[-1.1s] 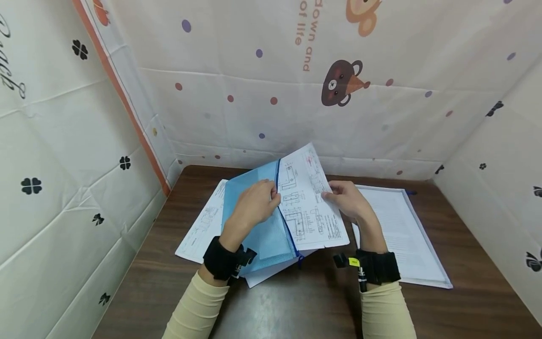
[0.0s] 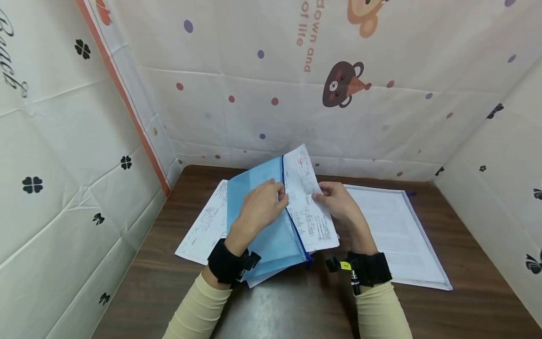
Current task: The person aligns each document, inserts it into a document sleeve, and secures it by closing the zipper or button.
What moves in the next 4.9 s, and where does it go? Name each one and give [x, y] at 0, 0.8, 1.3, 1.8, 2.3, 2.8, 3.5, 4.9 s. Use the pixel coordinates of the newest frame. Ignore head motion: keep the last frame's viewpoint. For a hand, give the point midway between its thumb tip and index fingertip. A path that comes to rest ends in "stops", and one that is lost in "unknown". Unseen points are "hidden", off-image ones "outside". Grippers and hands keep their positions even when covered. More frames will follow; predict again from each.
blue mesh zipper pouch: [264, 217] [270, 219] [275, 218] [275, 212] [253, 201] [238, 197] [244, 198] [236, 196]
technical drawing sheets with red marks: [296, 203] [299, 205] [303, 208] [295, 205] [268, 189] [251, 181] [256, 182] [248, 181]
printed text document: [264, 277] [264, 277] [264, 277] [264, 277] [264, 277] [276, 237] [299, 255] [302, 231]
left hand: [285, 201] [292, 200] [296, 200] [283, 191] [250, 176] [233, 172] [238, 172] [230, 173]
right hand: [313, 192] [301, 196] [295, 200] [292, 194] [300, 186] [271, 225] [305, 228] [321, 202]

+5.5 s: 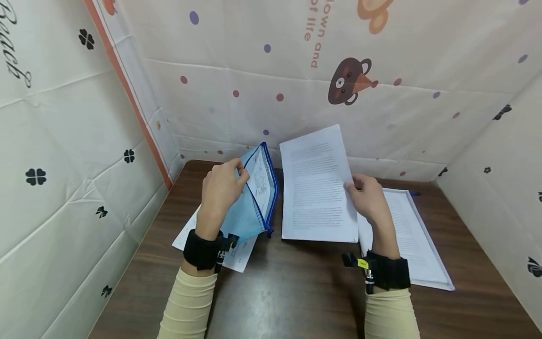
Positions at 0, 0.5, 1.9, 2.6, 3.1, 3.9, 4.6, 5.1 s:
blue mesh zipper pouch: [246, 199] [247, 202] [238, 208] [246, 202] [252, 199] [255, 198] [253, 199] [251, 202]
technical drawing sheets with red marks: [260, 186] [262, 190] [266, 194] [267, 184] [267, 183] [268, 182] [270, 184] [272, 186]
printed text document: [318, 187] [326, 176] [317, 178] [310, 187] [308, 189] [312, 188] [312, 190] [312, 193]
left hand: [243, 173] [248, 177] [256, 193] [257, 181] [258, 173] [253, 171] [258, 177] [262, 179]
right hand: [352, 178] [362, 172] [351, 173] [339, 181] [335, 187] stops

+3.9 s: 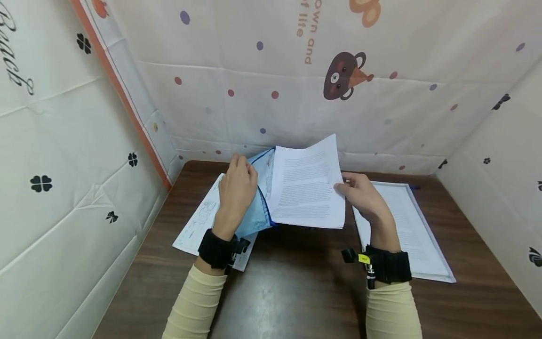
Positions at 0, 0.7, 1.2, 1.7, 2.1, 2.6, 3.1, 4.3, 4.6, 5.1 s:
blue mesh zipper pouch: [252, 197] [250, 198] [249, 201] [249, 200] [244, 203] [243, 205] [239, 206] stops
technical drawing sheets with red marks: [265, 180] [267, 182] [269, 184] [271, 186] [273, 187] [274, 189] [274, 191] hidden hidden hidden
printed text document: [307, 186] [307, 188] [307, 190] [306, 192] [306, 194] [308, 195] [304, 203] [306, 195] stops
left hand: [250, 170] [255, 175] [259, 178] [254, 173] [261, 181] stops
right hand: [336, 181] [335, 179] [333, 181] [333, 188] [333, 185] [333, 185] [328, 194] [330, 184] stops

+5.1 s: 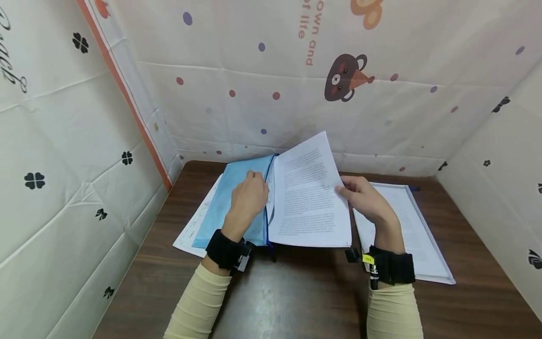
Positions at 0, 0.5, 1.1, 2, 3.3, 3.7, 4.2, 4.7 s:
blue mesh zipper pouch: [237, 203] [236, 204] [243, 202] [247, 204] [258, 201] [264, 202] [268, 202] [277, 204]
printed text document: [308, 196] [305, 200] [312, 193] [300, 194] [297, 194] [299, 195] [301, 195] [306, 197]
left hand: [264, 183] [261, 181] [271, 188] [270, 192] [284, 185] [288, 187] [292, 188] [301, 194]
right hand: [334, 186] [329, 192] [338, 179] [322, 179] [318, 180] [312, 182] [310, 183] [306, 186]

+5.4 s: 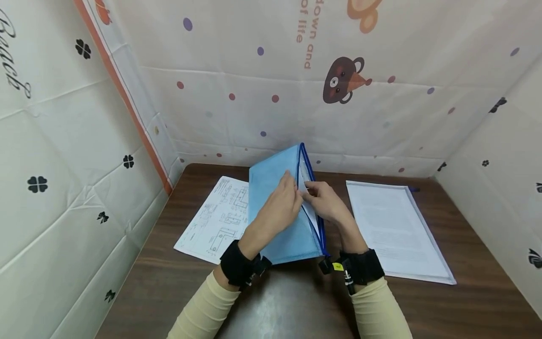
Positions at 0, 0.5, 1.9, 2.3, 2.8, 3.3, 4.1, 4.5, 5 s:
blue mesh zipper pouch: [284, 207] [282, 209] [233, 186] [228, 182] [230, 183] [233, 184] stops
printed text document: [307, 199] [302, 197] [243, 170] [239, 167] [240, 168] [243, 169] [247, 170] stops
technical drawing sheets: [220, 221] [220, 221] [220, 221] [220, 221] [228, 229] [262, 214] [292, 222] [299, 220] [302, 211]
left hand: [300, 195] [288, 178] [220, 154] [214, 152] [216, 152] [221, 155] [224, 156] stops
right hand: [303, 188] [297, 190] [281, 194] [266, 212] [261, 235] [270, 242] [279, 235] [283, 223] [307, 217]

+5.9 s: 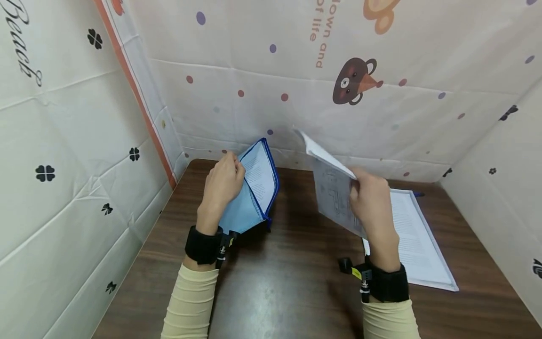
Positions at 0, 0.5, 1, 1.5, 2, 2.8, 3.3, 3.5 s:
blue mesh zipper pouch: [247, 192] [250, 196] [253, 197] [253, 198] [255, 197] [250, 204] stops
printed text document: [261, 179] [264, 185] [267, 187] [267, 188] [270, 187] [275, 185] stops
technical drawing sheets: [338, 186] [359, 153] [377, 144] [372, 149] [351, 158] [319, 186] [319, 189] [318, 191]
left hand: [237, 166] [242, 170] [248, 170] [249, 170] [253, 170] [269, 176] stops
right hand: [354, 173] [385, 158] [399, 153] [394, 154] [372, 159] [344, 177] [344, 181] [344, 184]

